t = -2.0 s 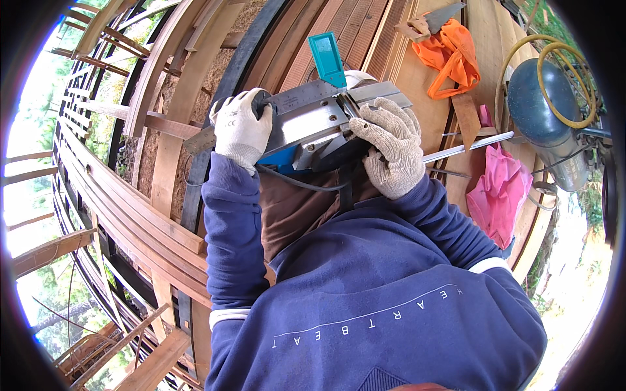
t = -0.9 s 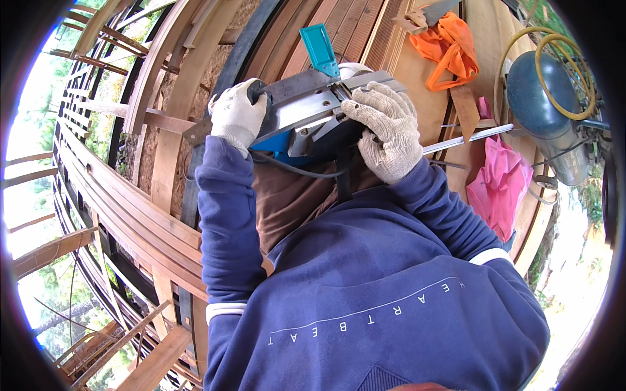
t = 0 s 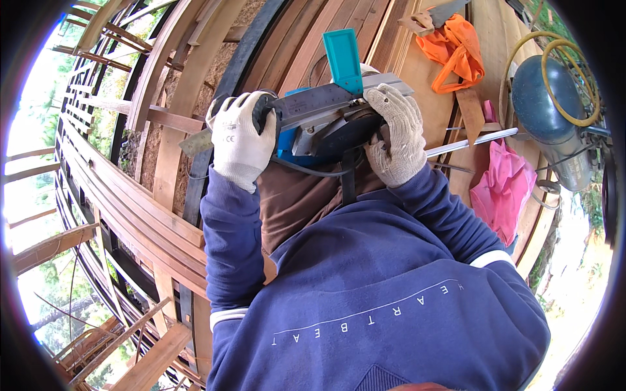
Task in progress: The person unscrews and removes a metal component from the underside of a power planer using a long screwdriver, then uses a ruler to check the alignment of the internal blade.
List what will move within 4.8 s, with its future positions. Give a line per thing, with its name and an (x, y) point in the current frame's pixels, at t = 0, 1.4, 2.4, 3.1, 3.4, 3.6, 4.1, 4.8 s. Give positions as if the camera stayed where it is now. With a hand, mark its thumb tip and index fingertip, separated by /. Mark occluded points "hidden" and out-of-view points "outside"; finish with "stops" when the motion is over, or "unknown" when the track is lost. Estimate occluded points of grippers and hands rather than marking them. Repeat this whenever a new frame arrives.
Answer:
right hand: (381, 135)/(373, 97) (381, 135)/(373, 97) (385, 133)/(377, 102) (379, 137)/(373, 105) stops

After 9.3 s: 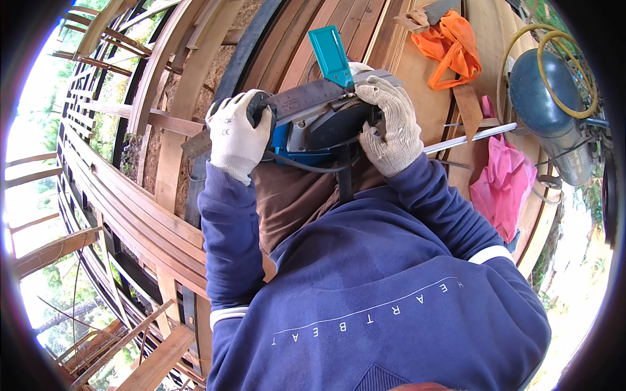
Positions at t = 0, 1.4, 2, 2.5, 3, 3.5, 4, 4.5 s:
left hand: (265, 108)/(264, 97) (264, 94)/(262, 84) (265, 95)/(263, 87) stops
right hand: (370, 123)/(365, 92) (376, 136)/(367, 110) stops

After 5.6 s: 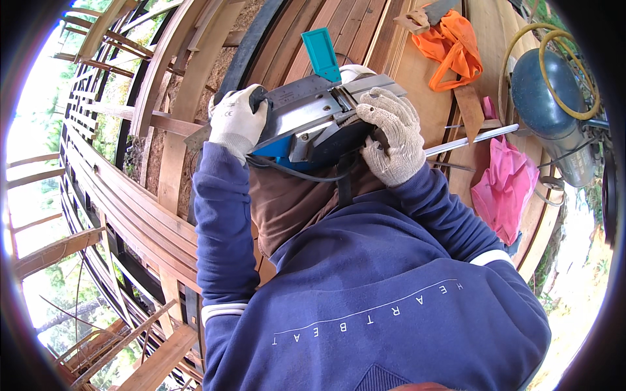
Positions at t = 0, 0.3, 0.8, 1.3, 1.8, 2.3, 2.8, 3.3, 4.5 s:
blue and silver power planer: (314, 120) (314, 120) (310, 120) (309, 120) (310, 127) (313, 132) (325, 128) (318, 133) (319, 131)
metal square ruler with teal handle: (285, 95) (285, 94) (285, 92) (284, 91) (266, 78) (278, 102) (282, 100) (286, 101) (290, 98)
left hand: (264, 101)/(262, 95) (264, 101)/(262, 95) (266, 99)/(268, 94) (263, 99)/(266, 93) (251, 91)/(248, 84) (262, 117)/(258, 111) (254, 123)/(255, 111) (260, 123)/(259, 111) (274, 113)/(270, 107)
right hand: (372, 139)/(362, 110) (373, 138)/(362, 110) (375, 133)/(364, 108) (374, 134)/(363, 107) (381, 153)/(370, 124) (382, 172)/(362, 140) (401, 168)/(388, 134) (443, 217)/(451, 218) (487, 29)/(454, 7)

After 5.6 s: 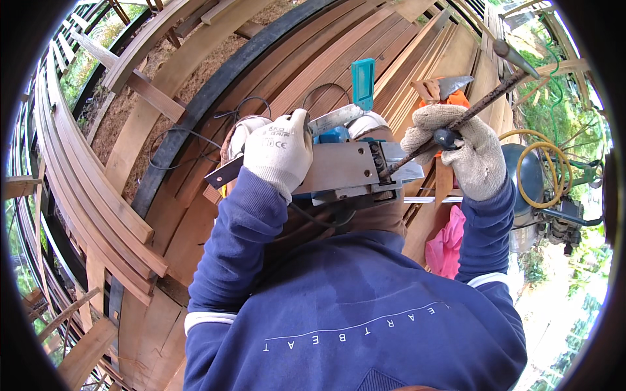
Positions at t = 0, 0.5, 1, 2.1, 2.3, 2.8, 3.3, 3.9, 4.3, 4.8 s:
metal square ruler with teal handle: (318, 125) (317, 124) (317, 126) (317, 127) (317, 127) (317, 128) (317, 127) (318, 128) (319, 133) (319, 138)
long T-handle socket screwdriver: (462, 119) (457, 117) (466, 118) (460, 113) (463, 111) (458, 108) (456, 102) (459, 110) (472, 103) (515, 150)
left hand: (305, 130)/(299, 128) (306, 130)/(301, 129) (307, 132)/(302, 129) (305, 133)/(301, 131) (306, 133)/(301, 129) (306, 134)/(301, 131) (307, 133)/(301, 130) (305, 135)/(301, 132) (303, 141)/(304, 133) (301, 145)/(306, 133)
right hand: (450, 144)/(424, 117) (432, 137)/(416, 122) (446, 135)/(435, 105) (442, 129)/(432, 103) (449, 126)/(441, 96) (446, 125)/(437, 91) (445, 127)/(431, 88) (440, 119)/(435, 95) (518, 107)/(496, 67) (579, 161)/(573, 95)

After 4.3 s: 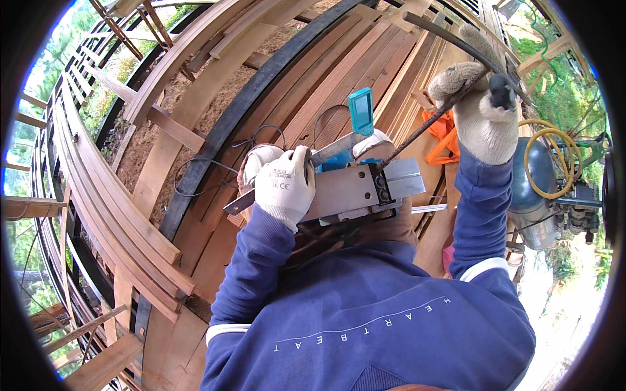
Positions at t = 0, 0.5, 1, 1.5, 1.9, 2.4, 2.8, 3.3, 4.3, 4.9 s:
blue and silver power planer: (333, 191) (336, 192) (339, 182) stops
metal square ruler with teal handle: (320, 156) (320, 161) (322, 146) (330, 149) (329, 149) (329, 154) (326, 155) (325, 155) stops
long T-handle socket screwdriver: (446, 108) (493, 144) (434, 227) (418, 236) (421, 238) (416, 234) stops
left hand: (307, 165)/(307, 158) (305, 169)/(307, 158) (303, 153)/(307, 140) (308, 153)/(319, 138) (310, 152)/(319, 139) (309, 155)/(320, 141) (305, 159)/(315, 142) (302, 158)/(314, 144) (299, 156)/(311, 143) (296, 157)/(309, 144)
right hand: (492, 99)/(464, 65) (564, 138)/(545, 68) (411, 239)/(394, 195) (395, 231)/(377, 201) (398, 226)/(383, 199) (393, 223)/(377, 201) stops

